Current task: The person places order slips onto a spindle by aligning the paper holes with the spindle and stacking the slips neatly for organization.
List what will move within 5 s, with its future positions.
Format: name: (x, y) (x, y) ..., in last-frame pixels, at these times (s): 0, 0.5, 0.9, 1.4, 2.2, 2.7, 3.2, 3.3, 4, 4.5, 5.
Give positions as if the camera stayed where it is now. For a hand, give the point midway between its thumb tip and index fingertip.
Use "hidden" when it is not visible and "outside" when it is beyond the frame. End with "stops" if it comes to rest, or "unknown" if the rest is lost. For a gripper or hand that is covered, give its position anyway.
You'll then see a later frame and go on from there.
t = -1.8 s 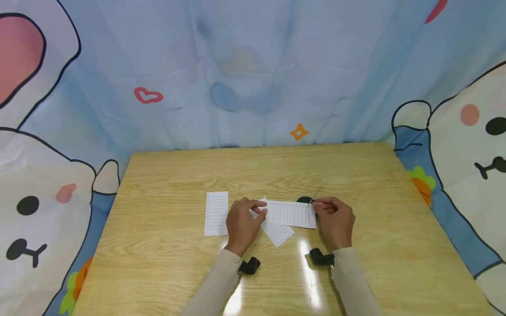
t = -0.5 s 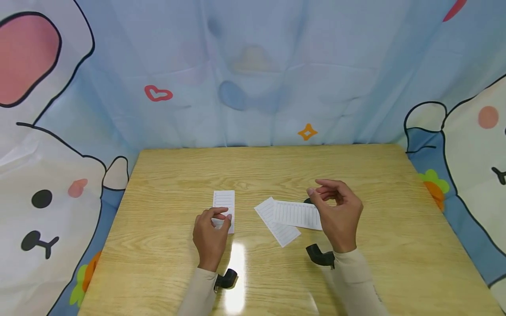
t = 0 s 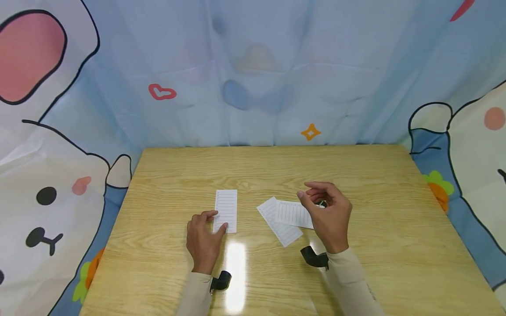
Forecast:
right hand: (315, 188) (296, 192) (279, 200) (270, 203) (262, 202) (261, 206) (258, 205) (258, 205) (258, 202) stops

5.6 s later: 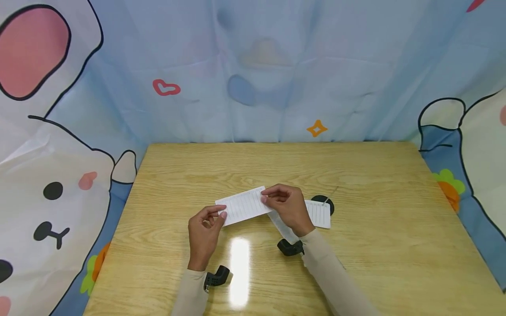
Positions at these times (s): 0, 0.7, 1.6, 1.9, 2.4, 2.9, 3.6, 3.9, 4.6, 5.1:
white lined order slip: (243, 205) (251, 205) (277, 199) (290, 197) (310, 196) (318, 196) (321, 196) (320, 196) (316, 199) (312, 203)
left hand: (242, 208) (247, 206) (270, 197) (283, 194) (301, 191) (310, 190) (313, 190) (311, 190) (308, 193) (306, 195)
right hand: (275, 195) (283, 194) (310, 188) (326, 185) (346, 185) (354, 184) (357, 186) (356, 187) (350, 190) (347, 194)

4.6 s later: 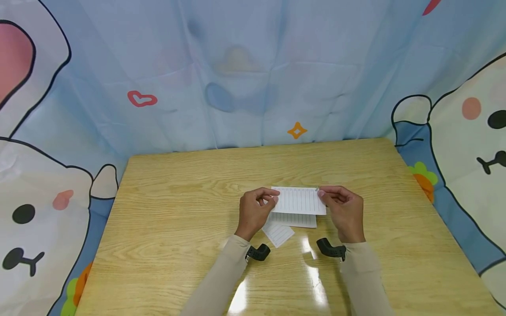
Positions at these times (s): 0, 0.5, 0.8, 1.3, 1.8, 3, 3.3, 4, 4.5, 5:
white lined order slip: (298, 200) (295, 204) (293, 206) (292, 210) (292, 212) (280, 220) stops
white lined order slip: (277, 232) (277, 232) (277, 232) (277, 232) (277, 232) (277, 232) (277, 232) (277, 232) (277, 232) (264, 221)
left hand: (291, 194) (289, 197) (289, 199) (289, 204) (287, 207) (276, 208) (270, 208) (269, 217) (286, 226) (288, 232)
right hand: (331, 189) (329, 193) (327, 195) (325, 198) (322, 201) (329, 194) (333, 187) (306, 192) (284, 195) (277, 198)

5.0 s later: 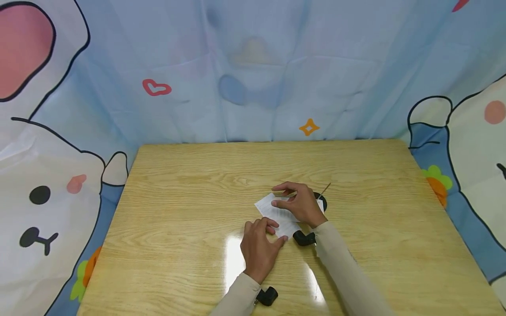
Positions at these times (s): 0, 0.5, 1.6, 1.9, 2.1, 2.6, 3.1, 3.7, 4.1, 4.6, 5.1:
white lined order slip: (277, 217) (276, 216) (269, 216) (265, 214) (263, 214) (258, 207) (257, 202) (259, 197) (263, 198) (274, 194) (293, 192)
left hand: (296, 229) (294, 231) (271, 224) (265, 223) (263, 221) (263, 216) (257, 207) (257, 201) (258, 197) (266, 191) (281, 187)
right hand: (286, 195) (283, 198) (282, 197) (282, 196) (281, 193) (282, 189) (284, 188) (292, 186) (294, 189) (306, 189) (324, 186)

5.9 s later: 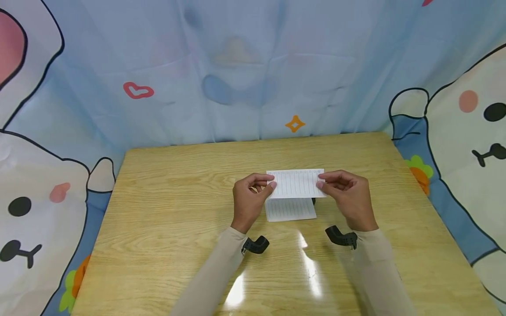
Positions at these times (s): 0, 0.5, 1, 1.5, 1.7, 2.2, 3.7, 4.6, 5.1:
white lined order slip: (296, 183) (300, 186) (301, 187) (299, 189) (299, 190) (296, 194) (292, 205) stops
left hand: (288, 180) (294, 183) (295, 185) (294, 187) (294, 188) (291, 191) (288, 201) stops
right hand: (331, 179) (333, 179) (333, 175) (330, 176) (330, 177) (328, 182) (322, 192) stops

